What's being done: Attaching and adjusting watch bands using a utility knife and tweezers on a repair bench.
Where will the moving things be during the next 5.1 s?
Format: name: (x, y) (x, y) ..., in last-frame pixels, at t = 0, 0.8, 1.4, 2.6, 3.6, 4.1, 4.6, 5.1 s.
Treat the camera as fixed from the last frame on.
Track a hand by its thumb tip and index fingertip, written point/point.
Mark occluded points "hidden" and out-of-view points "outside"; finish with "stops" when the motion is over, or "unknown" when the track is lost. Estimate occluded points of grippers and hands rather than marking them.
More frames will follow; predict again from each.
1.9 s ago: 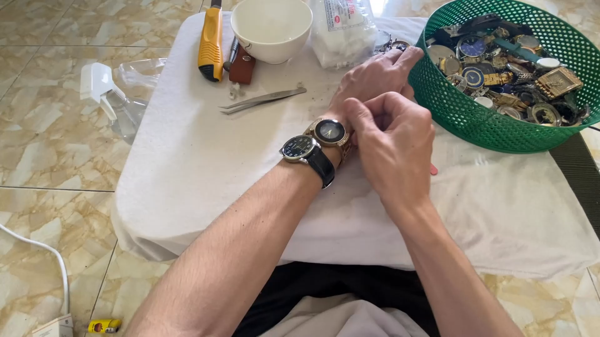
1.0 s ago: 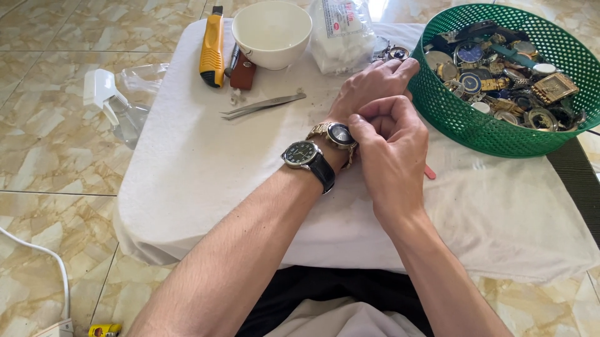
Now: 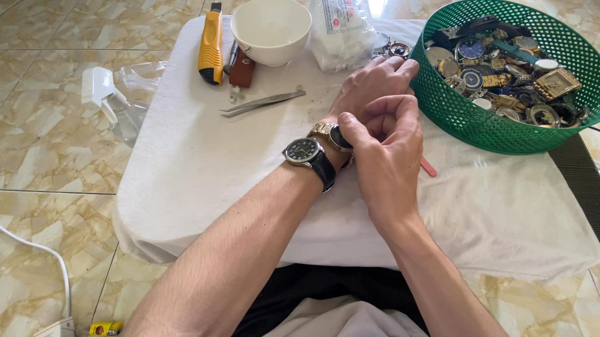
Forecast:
gold metal-band watch with black dial: (336, 136) (313, 116) (312, 100) (335, 98) (333, 97) (313, 115) (295, 102) (321, 81)
left hand: (400, 87)/(407, 74) (390, 52)/(398, 45) (404, 30)/(418, 27) (448, 49)/(452, 51) (447, 40)/(461, 41) (397, 39)/(409, 35) (352, 21)/(363, 19) outside
right hand: (350, 119)/(366, 111) (373, 126)/(367, 121) (329, 140)/(331, 124) (341, 149)/(338, 131) (344, 147)/(341, 133) (335, 141)/(336, 121) (307, 97)/(319, 91) (362, 136)/(353, 114)

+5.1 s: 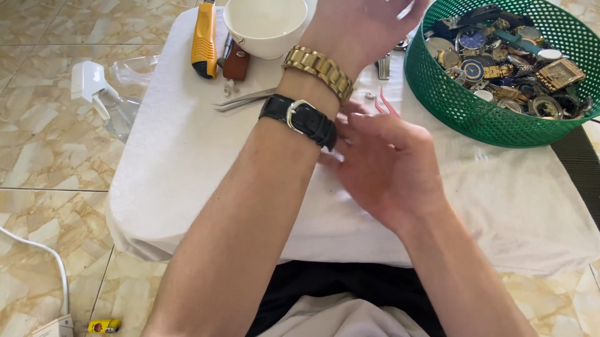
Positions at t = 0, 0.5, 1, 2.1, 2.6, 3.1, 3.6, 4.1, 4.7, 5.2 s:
gold metal-band watch with black dial: (318, 70) (312, 73) (307, 77) (336, 92) (305, 93) (305, 115) (304, 118) (305, 119) (310, 124) (313, 118)
left hand: outside outside (315, 76)/(327, 76) outside outside/(357, 5) (363, 27)/(372, 21) (365, 33)/(374, 29) (366, 34)/(373, 29) (361, 33)/(369, 27) (361, 34)/(371, 28)
right hand: (359, 124)/(350, 101) (347, 103)/(337, 94) (364, 92)/(353, 93) (384, 70)/(314, 73) (314, 120)/(318, 93) (321, 132)/(324, 117) (325, 133)/(322, 113) (324, 135)/(331, 120) (334, 143)/(342, 134) (328, 136)/(331, 122)

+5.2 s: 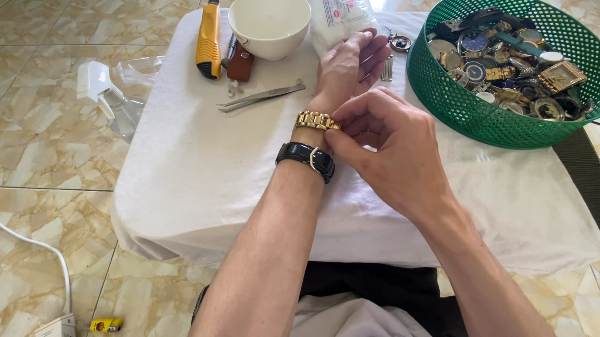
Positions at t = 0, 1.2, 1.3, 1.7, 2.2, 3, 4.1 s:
gold metal-band watch with black dial: (317, 121) (314, 128) (315, 128) (305, 116) (354, 84) (360, 82) (374, 70)
left hand: (363, 36)/(374, 31) (369, 39)/(376, 34) (368, 38)/(376, 33) (355, 23)/(365, 20) (356, 49)/(379, 54) (369, 98)/(375, 91) (366, 83)/(371, 45)
right hand: (332, 139)/(335, 125) (339, 144)/(334, 134) (343, 146)/(336, 134) (362, 143)/(364, 127) (409, 58)/(430, 37) (417, 68)/(421, 60) (386, 89)/(388, 61)

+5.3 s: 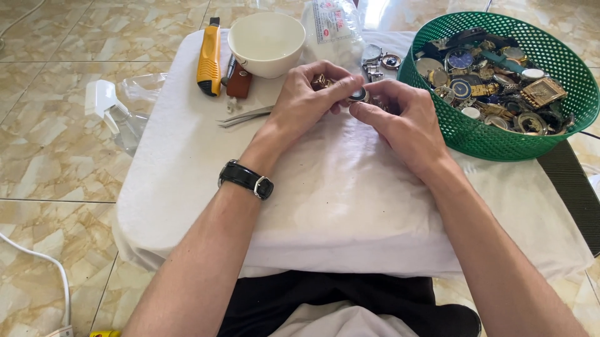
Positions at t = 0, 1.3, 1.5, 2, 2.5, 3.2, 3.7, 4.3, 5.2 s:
gold metal-band watch with black dial: (355, 95) (347, 100) (345, 105) (348, 107) (352, 98) (347, 99) (350, 102) (346, 96) (347, 94)
left hand: (359, 85)/(355, 84) (334, 69)/(329, 78) (341, 71)/(336, 86) (350, 81)/(345, 95) (356, 85)/(352, 97) (352, 75)/(343, 98) (352, 74)/(337, 108) (350, 74)/(338, 103) (345, 75)/(331, 100)
right hand: (355, 109)/(357, 93) (357, 99)/(353, 104) (357, 97)/(353, 106) (357, 100)/(354, 107) (358, 82)/(356, 88) (356, 73)/(355, 104) (362, 68)/(363, 107) (349, 84)/(348, 98) (355, 71)/(354, 97)

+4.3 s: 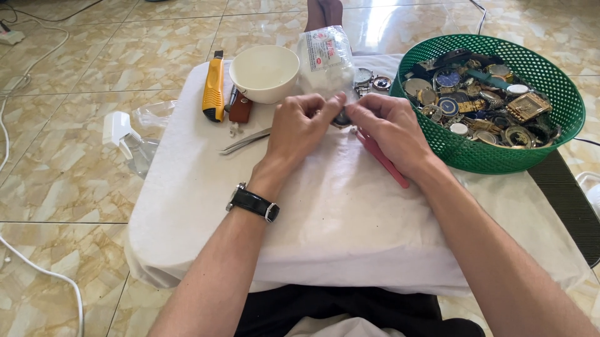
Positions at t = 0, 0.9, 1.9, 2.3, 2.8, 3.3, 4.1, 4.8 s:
gold metal-band watch with black dial: (341, 118) (343, 116) (346, 117) (343, 113) (344, 122) (340, 101) (355, 108) (349, 94)
left hand: (344, 99)/(334, 124) (340, 98)/(328, 122) (350, 99)/(336, 129) (345, 96)/(337, 128) (349, 112)/(352, 105) (352, 115)/(346, 93) (351, 123)/(352, 92) (355, 116)/(344, 86)
right hand: (344, 107)/(343, 120) (349, 96)/(350, 118) (357, 90)/(359, 121) (350, 97)/(347, 127) (358, 98)/(353, 106) (354, 107)/(354, 101) (373, 101)/(370, 73) (371, 99)/(353, 90)

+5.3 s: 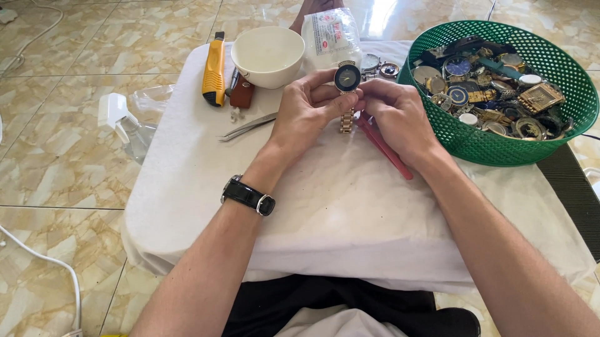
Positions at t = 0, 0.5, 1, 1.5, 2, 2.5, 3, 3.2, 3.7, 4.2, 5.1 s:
gold metal-band watch with black dial: (348, 78) (332, 75) (301, 66) (325, 63) (377, 57) (370, 64) (364, 71) stops
clear plastic bag of white cotton: (332, 40) (332, 40) (331, 55) (338, 52) (329, 57) stops
left hand: (354, 102)/(348, 72) (338, 86)/(330, 69) (306, 74)/(297, 69) (331, 73)/(321, 62) (378, 59)/(370, 62) (351, 75)/(337, 56) (361, 92)/(352, 71) (359, 90)/(356, 76) (368, 110)/(370, 97) (395, 107)/(401, 87) (463, 96)/(463, 86)
right hand: (367, 104)/(348, 93) (355, 65)/(383, 42) (370, 66)/(372, 72) (357, 79)/(370, 77) (366, 93)/(394, 65) (362, 78)/(380, 67) (359, 92)/(359, 73) (351, 106)/(349, 96) (470, 97)/(466, 93) (450, 108)/(455, 102) (483, 92)/(472, 91)

